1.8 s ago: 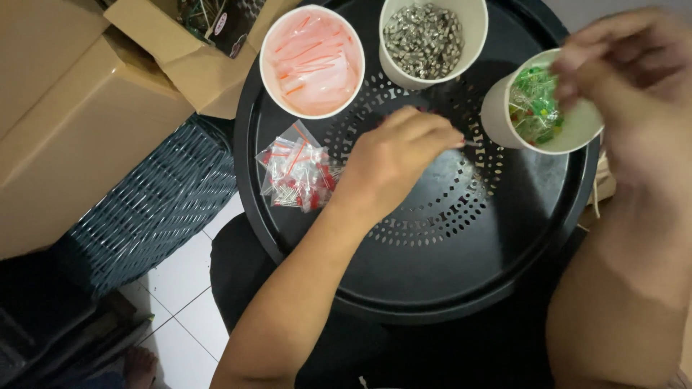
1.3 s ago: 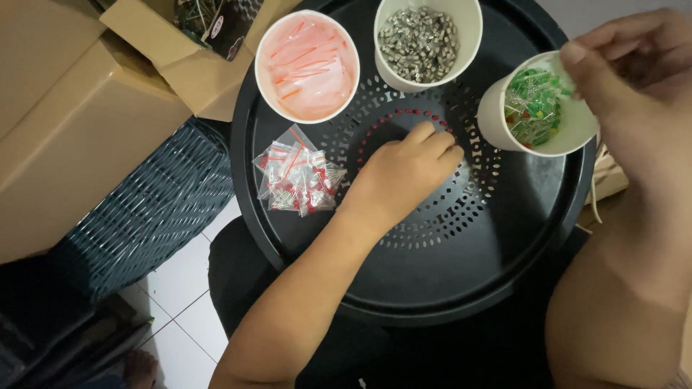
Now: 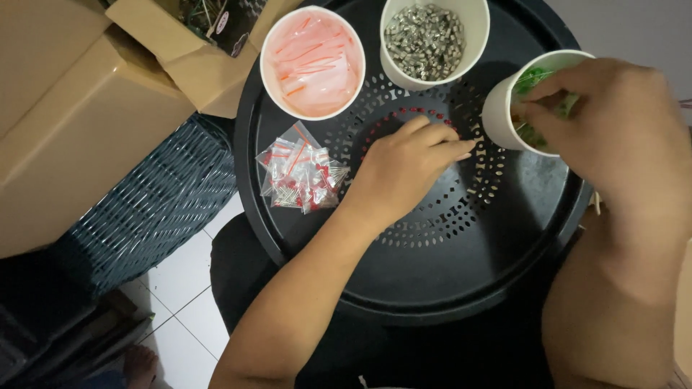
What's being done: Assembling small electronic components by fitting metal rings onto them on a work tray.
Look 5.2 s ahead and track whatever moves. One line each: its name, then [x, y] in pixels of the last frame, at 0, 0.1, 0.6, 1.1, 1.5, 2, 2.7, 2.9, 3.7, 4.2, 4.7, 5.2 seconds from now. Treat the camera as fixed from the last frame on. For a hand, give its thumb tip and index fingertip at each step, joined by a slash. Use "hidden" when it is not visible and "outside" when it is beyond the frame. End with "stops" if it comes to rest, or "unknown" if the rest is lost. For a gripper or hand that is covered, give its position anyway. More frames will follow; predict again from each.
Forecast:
red LED with wire legs: hidden hidden hidden [478, 113] [467, 124] [473, 131] [464, 149] [462, 153] hidden hidden hidden hidden
left hand: [448, 156]/[471, 144] [452, 153]/[471, 144] [449, 158]/[471, 144] [468, 137]/[458, 110] [459, 134]/[455, 116] [461, 145]/[468, 132] [417, 164]/[441, 171] [438, 169]/[456, 175] [437, 165]/[481, 147] [433, 164]/[482, 148] [463, 158]/[478, 143] [466, 155]/[477, 143]
right hand: [530, 106]/[532, 99] [529, 99]/[541, 97] [550, 78]/[573, 57] [496, 96]/[505, 92] [486, 114]/[487, 102] [582, 32]/[574, 29] [606, 22]/[613, 1] [593, 21]/[604, 6] [523, 115]/[530, 111] [524, 111]/[538, 126] [558, 71]/[564, 72] [583, 59]/[598, 40]

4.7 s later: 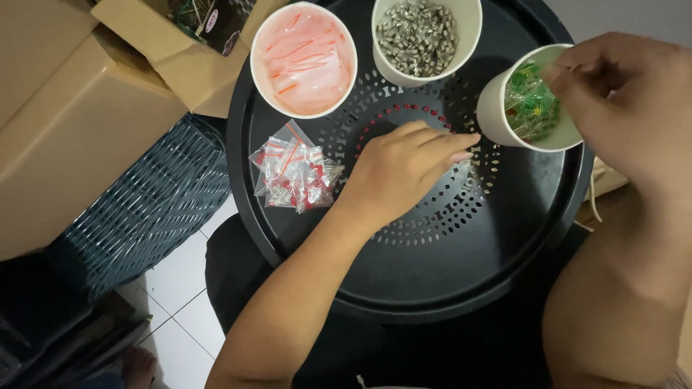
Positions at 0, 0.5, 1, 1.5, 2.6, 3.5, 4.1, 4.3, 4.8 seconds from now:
red LED with wire legs: hidden hidden hidden hidden hidden [545, 69] [462, 132] [459, 127] hidden
left hand: [458, 156]/[473, 140] [462, 152]/[472, 140] [463, 155]/[471, 141] [464, 159]/[471, 145] [464, 161]/[471, 141] [463, 160]/[470, 142] [449, 136]/[455, 125] [440, 131]/[451, 119] [428, 164]/[447, 167]
right hand: [553, 68]/[560, 68] [579, 55]/[594, 36] [528, 111]/[531, 122] [533, 118]/[539, 137] [524, 104]/[540, 124] [560, 58]/[564, 65] [468, 129]/[467, 138] [499, 101]/[488, 103] [588, 17]/[573, 43]

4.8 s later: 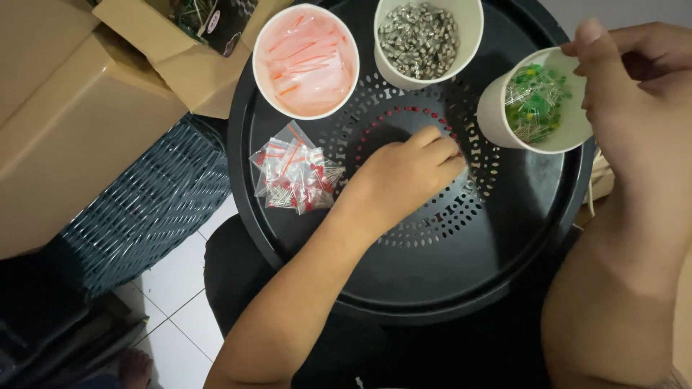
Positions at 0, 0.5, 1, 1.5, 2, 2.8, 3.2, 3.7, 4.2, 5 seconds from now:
left hand: [429, 166]/[447, 168] [427, 159]/[438, 177] [438, 170]/[442, 185] [439, 168]/[448, 180] [471, 165]/[482, 175] [486, 173]/[492, 160] [485, 170]/[496, 159] [491, 160]/[500, 151] [490, 161]/[496, 154] [485, 162]/[491, 160]
right hand: [587, 22]/[572, 47] [534, 109]/[540, 99] [535, 123]/[534, 114] [594, 98]/[608, 89] [526, 125]/[512, 122] [523, 104]/[521, 96] [542, 99]/[535, 87] [565, 105]/[552, 102] [545, 103]/[544, 97] [554, 98]/[561, 95]

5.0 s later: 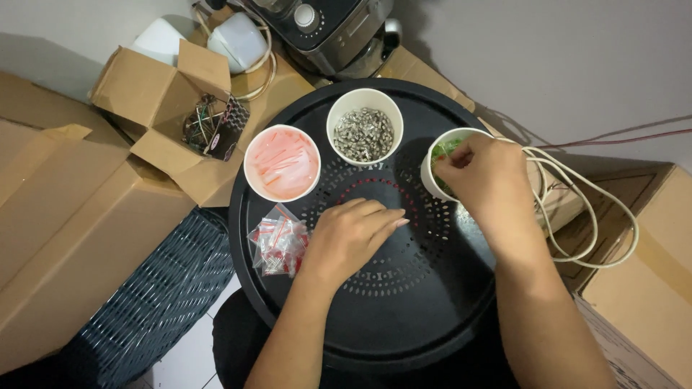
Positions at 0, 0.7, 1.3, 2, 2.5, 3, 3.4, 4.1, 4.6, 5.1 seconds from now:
red LED with wire legs: hidden [436, 176] [396, 193] hidden hidden hidden hidden hidden hidden hidden
red LED with wire legs: hidden hidden hidden hidden hidden hidden hidden [413, 172] [396, 194] hidden
left hand: [399, 219]/[404, 216] [396, 208]/[397, 197] [394, 197]/[392, 190] [379, 237]/[419, 205] [396, 242]/[444, 218] [416, 226]/[435, 212] [418, 226]/[432, 208] [395, 194]/[385, 178] [386, 191]/[389, 187] [414, 233]/[415, 235]
right hand: [445, 166]/[452, 162] [433, 167]/[438, 164] [399, 192]/[396, 182] [500, 102]/[472, 120] [461, 137]/[458, 152] [446, 179]/[440, 172] [440, 164]/[440, 155] [422, 175]/[408, 163] [410, 186]/[409, 158] [466, 117]/[469, 116]

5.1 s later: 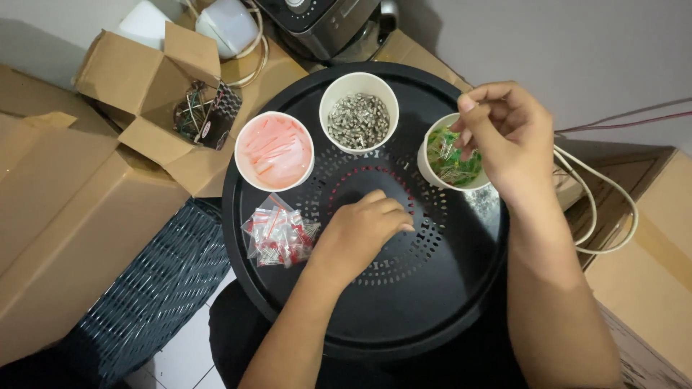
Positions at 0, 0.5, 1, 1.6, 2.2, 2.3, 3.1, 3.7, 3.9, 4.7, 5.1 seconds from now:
red LED with wire legs: hidden hidden hidden hidden hidden hidden [447, 145] [389, 177] [384, 179] hidden hidden
left hand: [409, 221]/[411, 223] [402, 223]/[406, 228] [399, 236]/[408, 233] [411, 223]/[411, 225] [412, 226]/[410, 225] [413, 228]/[410, 225] [398, 201]/[400, 194] [386, 186]/[385, 176] [383, 180]/[381, 171] [406, 222]/[405, 224] [400, 238]/[406, 233]
right hand: [463, 100]/[467, 99] [461, 102]/[465, 101] [450, 134]/[448, 133] [449, 165]/[443, 166] [447, 162]/[444, 160] [447, 162]/[445, 158] [460, 122]/[466, 127] [402, 173]/[397, 172] [395, 182]/[391, 174] [466, 97]/[455, 112] [461, 150]/[452, 147]

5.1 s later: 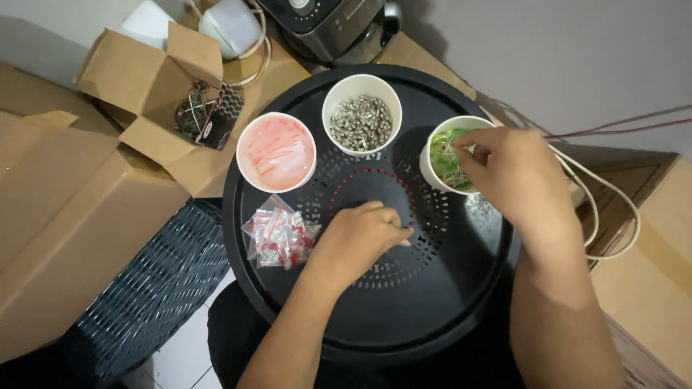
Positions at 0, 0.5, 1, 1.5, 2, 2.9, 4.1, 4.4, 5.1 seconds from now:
left hand: [402, 242]/[408, 237] [409, 226]/[406, 226] [411, 232]/[407, 225] stops
right hand: [464, 154]/[455, 151] [455, 155]/[453, 151] [455, 157]/[447, 152] [449, 155]/[447, 146] [455, 142]/[454, 134] [466, 154]/[457, 162] [452, 155]/[457, 149] [455, 161]/[450, 171] [452, 159]/[458, 175]

